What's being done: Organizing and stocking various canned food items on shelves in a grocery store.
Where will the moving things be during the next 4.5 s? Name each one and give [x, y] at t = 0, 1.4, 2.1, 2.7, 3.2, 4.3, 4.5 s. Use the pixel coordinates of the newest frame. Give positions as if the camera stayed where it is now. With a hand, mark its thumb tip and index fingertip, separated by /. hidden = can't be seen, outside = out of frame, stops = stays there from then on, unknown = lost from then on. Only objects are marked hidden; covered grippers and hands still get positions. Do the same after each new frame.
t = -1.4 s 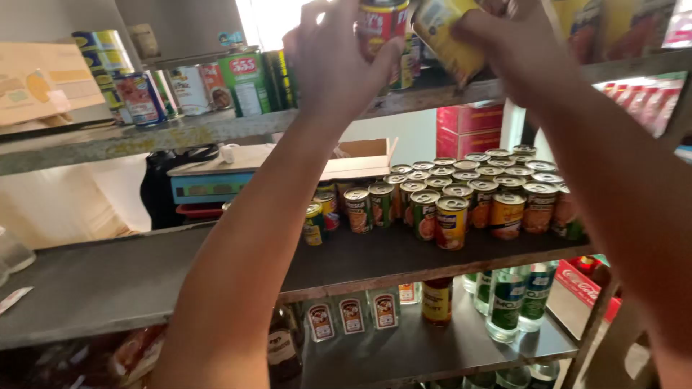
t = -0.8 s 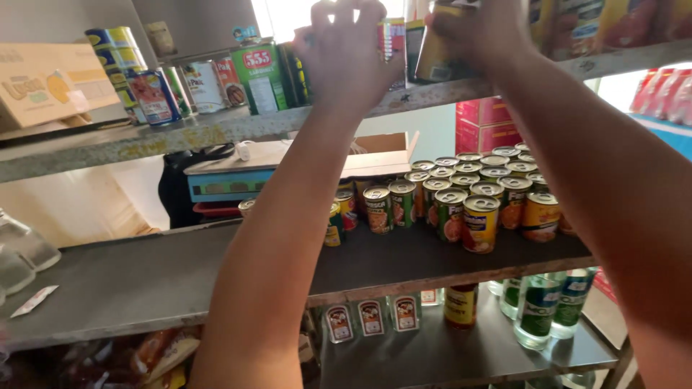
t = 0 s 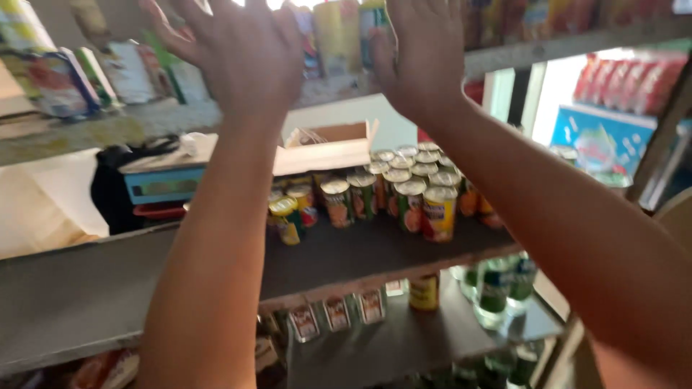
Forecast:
green Fresca tuna can: [411, 205] [392, 223] outside [282, 29] [252, 17] [251, 61] [251, 61]
yellow Argentina meat can: [439, 213] [431, 223] outside [322, 23] [282, 11] [292, 62] [292, 62]
dark green Fresca tuna can: [337, 202] [337, 202] [337, 202] [337, 202] [337, 202] [319, 214] [314, 217]
left hand: [275, 18]/outside [407, 233]/[392, 205] [356, 12]/outside [298, 30]/outside [252, 24]/outside [286, 243]/[264, 227] [290, 243]/[271, 225]
right hand: [377, 41]/outside [430, 239]/[432, 202] [370, 19]/outside [313, 57]/outside [273, 44]/outside [315, 231]/[325, 210] [309, 235]/[321, 213]

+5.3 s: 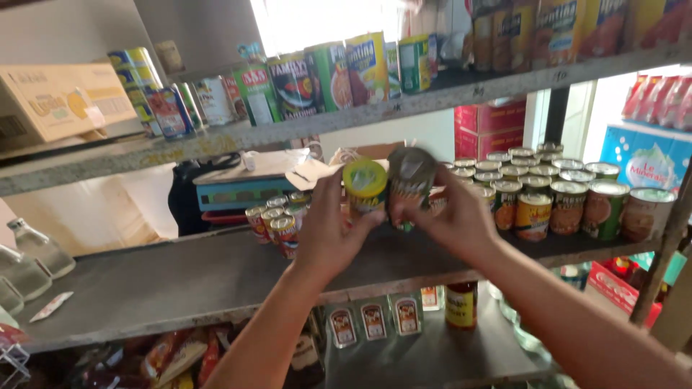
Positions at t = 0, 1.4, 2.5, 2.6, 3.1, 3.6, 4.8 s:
yellow-green Mega sardine can: [365, 186] [344, 51] [329, 69] stops
dark green Fresca tuna can: [410, 186] [370, 49] [367, 65] stops
red and yellow Family's can: [284, 234] [284, 234] [284, 234] [284, 234] [345, 229] [361, 236] [485, 46]
Young's Town sardine can: [324, 211] [324, 211] [324, 211] [324, 211] [324, 211] [321, 212] [425, 38]
left hand: [380, 215]/[345, 164] [354, 70]/[342, 18] [327, 188]/[327, 164] [307, 208]/[305, 187] [337, 226]/[318, 202] [325, 227]/[315, 209] [423, 75]/[398, 11]
right hand: [404, 211]/[423, 164] [366, 72]/outside [373, 102]/[375, 98] [379, 102]/[377, 91] [354, 226]/[359, 189] [351, 251]/[355, 203] [438, 91]/[523, 13]

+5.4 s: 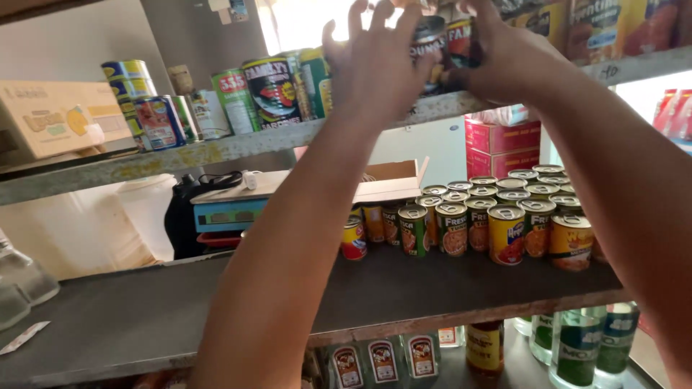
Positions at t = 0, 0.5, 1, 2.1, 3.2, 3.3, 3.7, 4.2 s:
red and yellow Family's can: [461, 48] [405, 77] [393, 93] hidden hidden hidden hidden hidden
Young's Town sardine can: [427, 54] [386, 83] [367, 96] hidden hidden hidden hidden hidden
white Century tuna can: hidden hidden hidden [306, 265] [372, 39] [374, 34] [368, 74] [346, 86]
yellow and red 555 can: [354, 239] [354, 239] [354, 239] [339, 260] [436, 37] [433, 31] [407, 70] [393, 76]
left hand: [431, 59]/[414, 8] [381, 56]/[373, 44] [341, 177]/[341, 167] [317, 276]/[295, 240] [395, 59]/[354, 2] [394, 46]/outside [393, 81]/[353, 41] [356, 96]/[330, 54]
right hand: [447, 79]/[474, 1] [409, 85]/[409, 27] unknown

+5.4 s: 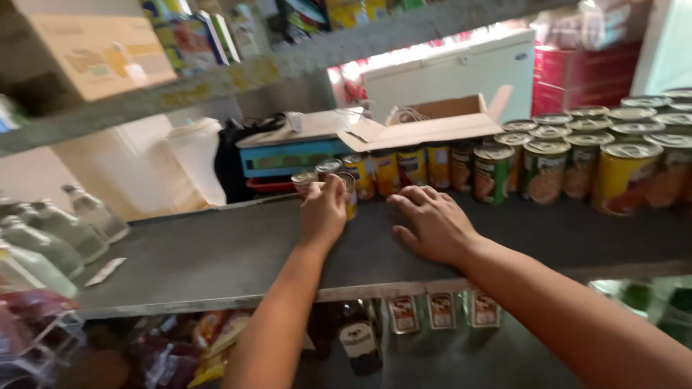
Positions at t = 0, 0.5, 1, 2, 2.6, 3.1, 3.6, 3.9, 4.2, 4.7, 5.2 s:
orange-yellow can: [346, 194] [393, 219] [393, 220] outside outside outside outside stops
red Family's sardine can: [305, 186] [315, 192] [363, 221] outside outside outside stops
yellow Argentina can: [386, 173] [386, 173] [386, 173] [386, 173] [386, 173] [386, 173] [386, 173] [386, 173] [389, 178] [423, 200] [444, 191]
left hand: [346, 195]/[338, 190] [316, 187]/[304, 170] [362, 225]/[346, 192] outside outside outside [402, 199]/[395, 183] [383, 187]/[380, 159] [384, 176]/[383, 163] [408, 154]/[409, 150] [400, 177]/[397, 171]
right hand: [396, 232]/[391, 199] [395, 233]/[396, 192] [395, 233]/[403, 185] outside outside outside [433, 199]/[430, 166] [430, 217]/[431, 198] [428, 225]/[428, 193] [422, 208]/[434, 163] [433, 197]/[462, 169]

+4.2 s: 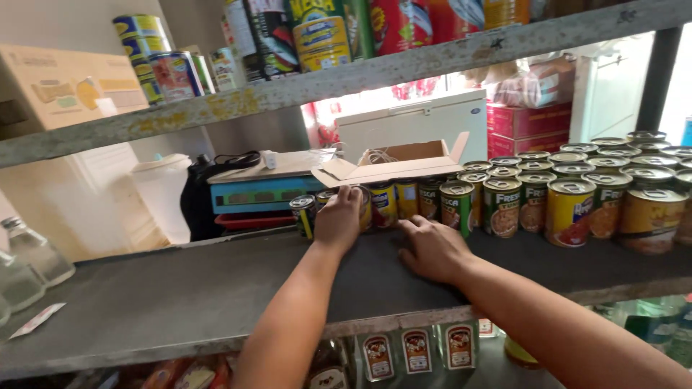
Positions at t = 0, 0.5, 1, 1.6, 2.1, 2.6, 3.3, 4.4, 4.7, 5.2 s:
yellow Argentina can: [362, 209] [396, 228] [418, 218] [440, 235] [605, 140] outside outside hidden hidden hidden
yellow Argentina can: [384, 205] [386, 191] [383, 213] [393, 237] [476, 161] outside outside hidden hidden hidden
yellow Argentina can: [407, 200] [407, 200] [407, 200] [407, 200] [407, 200] [407, 200] [407, 200] [407, 200] [411, 202] [422, 218]
left hand: [357, 207]/[356, 194] [381, 186]/[381, 182] [373, 208]/[370, 202] [403, 251]/[383, 210] [488, 184]/[426, 98] outside outside [402, 220]/[395, 182] [409, 211]/[399, 177] [408, 198]/[402, 190]
right hand: [401, 255]/[400, 223] [395, 238]/[405, 194] [405, 226]/[431, 199] [418, 248]/[429, 210] [513, 176]/[594, 97] outside outside [409, 264]/[410, 245] [411, 264]/[411, 248] [417, 238]/[433, 188]

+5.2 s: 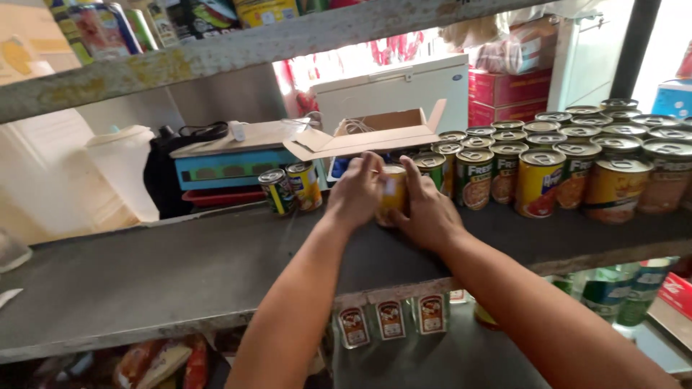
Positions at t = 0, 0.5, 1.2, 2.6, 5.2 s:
yellow Argentina can: [391, 196] [387, 209] [396, 209] [494, 213] hidden
yellow Argentina can: [305, 186] [304, 186] [363, 210] [425, 181] hidden
small black and green can: [278, 191] [279, 186] [279, 180] [407, 208] hidden
left hand: [380, 176]/[374, 167] [309, 182]/[293, 165] [290, 179]/[273, 171] [415, 210]/[387, 154] outside
right hand: [391, 216]/[406, 163] [379, 223]/[389, 177] [385, 224]/[386, 197] [465, 238]/[446, 151] unknown

